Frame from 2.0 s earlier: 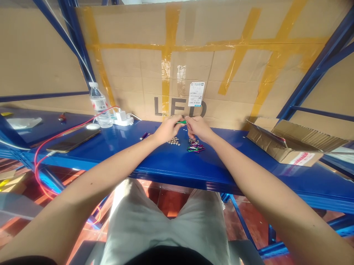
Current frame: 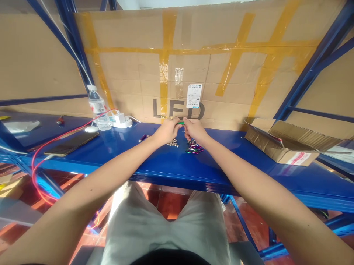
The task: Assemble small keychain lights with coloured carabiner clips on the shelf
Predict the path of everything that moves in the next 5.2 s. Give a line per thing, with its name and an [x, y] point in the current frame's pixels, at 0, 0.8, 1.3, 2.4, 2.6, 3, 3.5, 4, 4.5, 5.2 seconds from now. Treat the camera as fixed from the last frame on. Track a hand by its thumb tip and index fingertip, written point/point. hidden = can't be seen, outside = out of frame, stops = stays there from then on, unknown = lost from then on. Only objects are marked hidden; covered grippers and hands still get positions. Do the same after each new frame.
left hand: [180, 125]/[182, 126] [181, 122]/[181, 126] [180, 125]/[182, 127] [178, 124]/[178, 127] [181, 123]/[180, 126] [178, 120]/[181, 120] [177, 115]/[177, 122] [180, 118]/[176, 127] [182, 120]/[175, 127] [182, 125]/[179, 126]
right hand: [182, 118]/[187, 126] [183, 118]/[188, 126] [182, 118]/[188, 125] [183, 117]/[188, 125] [184, 117]/[188, 124] [183, 116]/[186, 125] [183, 117]/[184, 126] [182, 128]/[187, 128] [183, 127]/[187, 131] [186, 125]/[192, 127]

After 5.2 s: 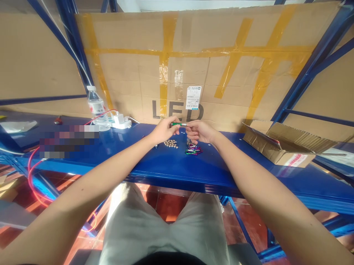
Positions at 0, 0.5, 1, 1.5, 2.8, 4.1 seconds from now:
left hand: [181, 126]/[178, 127] [180, 121]/[178, 128] [181, 124]/[183, 125] [181, 125]/[185, 127] [162, 102]/[180, 115] [177, 124]/[179, 125]
right hand: [185, 126]/[190, 129] [183, 126]/[188, 128] [183, 126]/[189, 128] [184, 127]/[191, 126] [175, 130]/[174, 130] [187, 155]/[187, 152]

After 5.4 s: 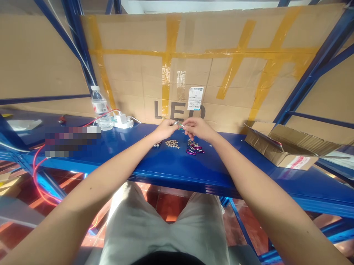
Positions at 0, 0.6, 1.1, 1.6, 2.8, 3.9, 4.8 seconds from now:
green keychain light: [175, 123] [174, 121] [174, 122] [175, 123] [179, 129] stops
right hand: [183, 128]/[183, 128] [181, 126]/[183, 127] [181, 130]/[180, 131] [182, 130]/[178, 131] [182, 134]/[179, 135] [183, 128]/[186, 132] [181, 130]/[182, 133]

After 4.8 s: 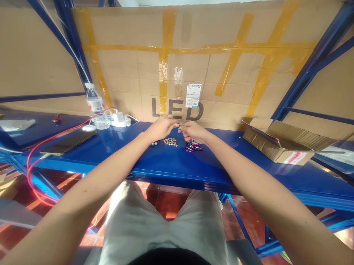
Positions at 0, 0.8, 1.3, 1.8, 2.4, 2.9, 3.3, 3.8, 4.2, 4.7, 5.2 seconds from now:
green keychain light: [179, 127] [181, 127] [173, 124] [173, 126] [173, 129] stops
left hand: [178, 124]/[179, 127] [179, 127]/[179, 129] [176, 126]/[177, 123] [169, 105]/[182, 116] [163, 104]/[181, 117] [161, 106]/[180, 117] stops
right hand: [179, 128]/[181, 131] [180, 130]/[181, 132] [178, 129]/[179, 131] [175, 129]/[171, 130] [173, 131]/[166, 128] [173, 130]/[168, 134] [173, 130]/[166, 131] [173, 130]/[167, 133] [173, 130]/[167, 132] [173, 130]/[165, 128] [174, 130]/[165, 129]

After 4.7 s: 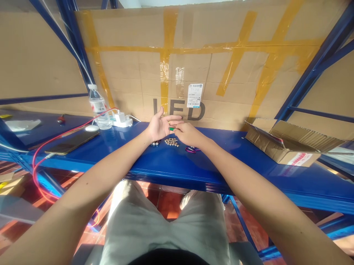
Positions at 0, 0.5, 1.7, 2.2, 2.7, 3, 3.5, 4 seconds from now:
green keychain light: [172, 129] [172, 130] [172, 129] [173, 128] [172, 128] [173, 128] [177, 130] [179, 127]
left hand: [162, 106]/[181, 116] [162, 106]/[181, 116] [162, 106]/[181, 116] [162, 105]/[181, 117] [162, 104]/[181, 117] [162, 104]/[182, 117] [177, 117]/[180, 120] [178, 129]/[178, 127]
right hand: [174, 130]/[166, 128] [175, 130]/[166, 129] [175, 129]/[166, 130] [177, 128]/[168, 125] [177, 129]/[168, 127] [177, 129]/[168, 126] [180, 128]/[177, 130] [180, 124]/[184, 124]

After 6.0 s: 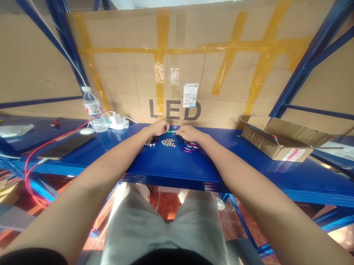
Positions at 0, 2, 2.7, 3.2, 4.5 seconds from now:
left hand: [163, 132]/[167, 133] [165, 128]/[166, 127] [158, 139]/[159, 138] [158, 139]/[160, 138] [175, 146]/[178, 144]
right hand: [176, 131]/[179, 137] [184, 126]/[185, 132] [186, 131]/[189, 134] [187, 131]/[189, 135] [183, 124]/[186, 127]

